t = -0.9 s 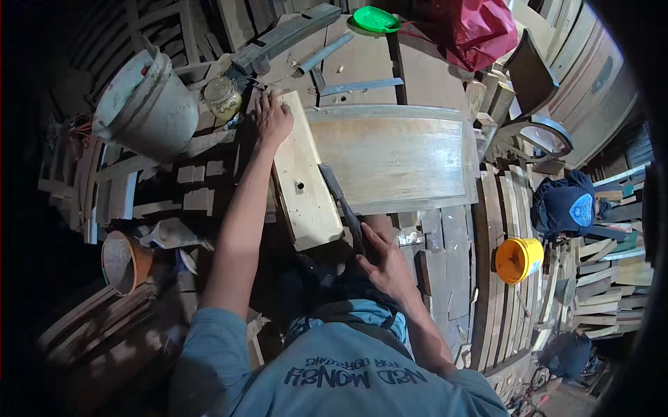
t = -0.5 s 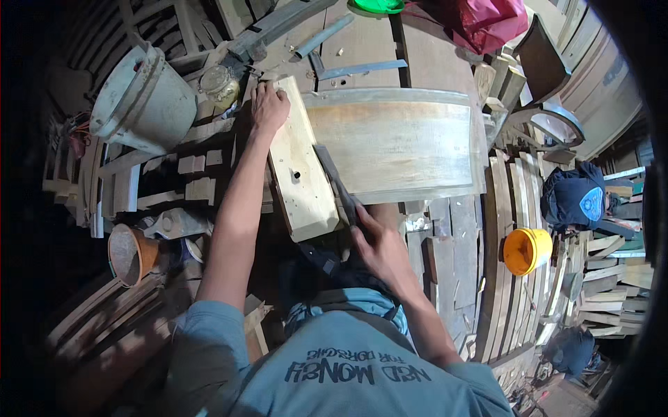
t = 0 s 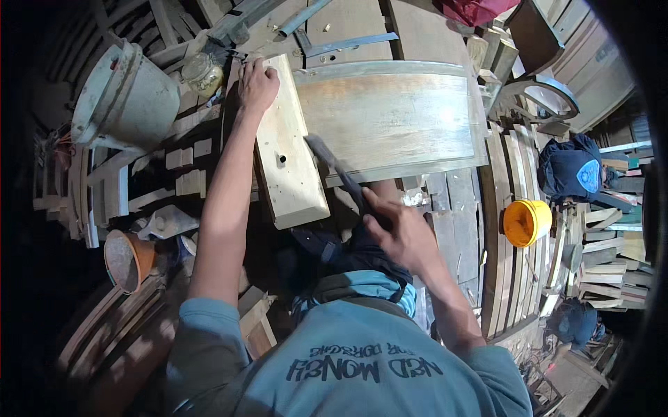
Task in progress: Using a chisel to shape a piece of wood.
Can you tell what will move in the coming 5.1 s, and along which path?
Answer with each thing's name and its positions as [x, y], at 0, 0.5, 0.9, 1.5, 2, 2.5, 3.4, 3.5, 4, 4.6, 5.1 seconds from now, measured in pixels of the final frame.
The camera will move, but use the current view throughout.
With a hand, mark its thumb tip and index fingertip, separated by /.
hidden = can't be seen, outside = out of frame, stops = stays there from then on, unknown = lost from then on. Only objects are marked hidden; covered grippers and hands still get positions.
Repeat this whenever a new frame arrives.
pale wooden block with a hole: [285, 144] [287, 140] [290, 140] [289, 148] [291, 149] [284, 148] [292, 139] [296, 139] [292, 144] [292, 117] [314, 125]
dark wide-blade chisel: [345, 179] [341, 190] [341, 178] [342, 189] [334, 166] [344, 202] [355, 185] [362, 179] [355, 188] [405, 157] [392, 130]
left hand: [270, 67]/[262, 57] [265, 66]/[256, 56] [266, 65]/[257, 57] [268, 71]/[261, 57] [277, 72]/[268, 61] [276, 77]/[268, 72] [314, 145]/[286, 123] [315, 148]/[290, 125] [309, 153]/[288, 127] [251, 144]/[277, 117] [284, 91]/[287, 77]
right hand: [374, 219]/[371, 189] [361, 231]/[362, 202] [361, 221]/[363, 192] [360, 227]/[363, 197] [346, 206]/[351, 178] [353, 250]/[362, 200] [378, 189]/[378, 173] [391, 198]/[389, 179] [373, 217]/[366, 186] [430, 208]/[428, 165] [449, 143]/[463, 130]

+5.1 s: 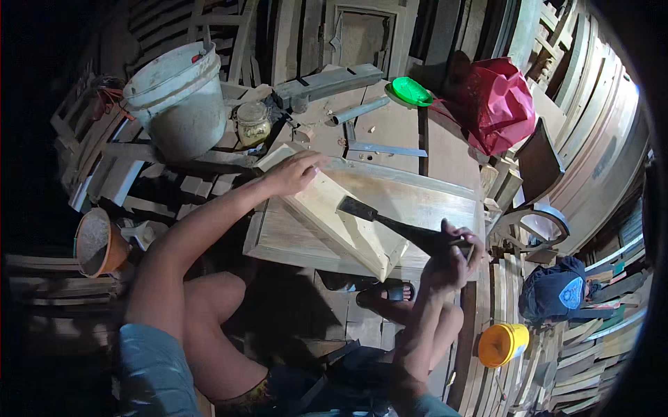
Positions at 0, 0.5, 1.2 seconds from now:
pale wooden block with a hole: [332, 212] [317, 226] [329, 224]
dark wide-blade chisel: [407, 230] [364, 259] [324, 251]
left hand: [317, 170]/[324, 159] [323, 149]/[322, 138] [324, 146]/[320, 140]
right hand: [455, 248]/[468, 238] [404, 317]/[426, 281] [342, 328]/[327, 313]

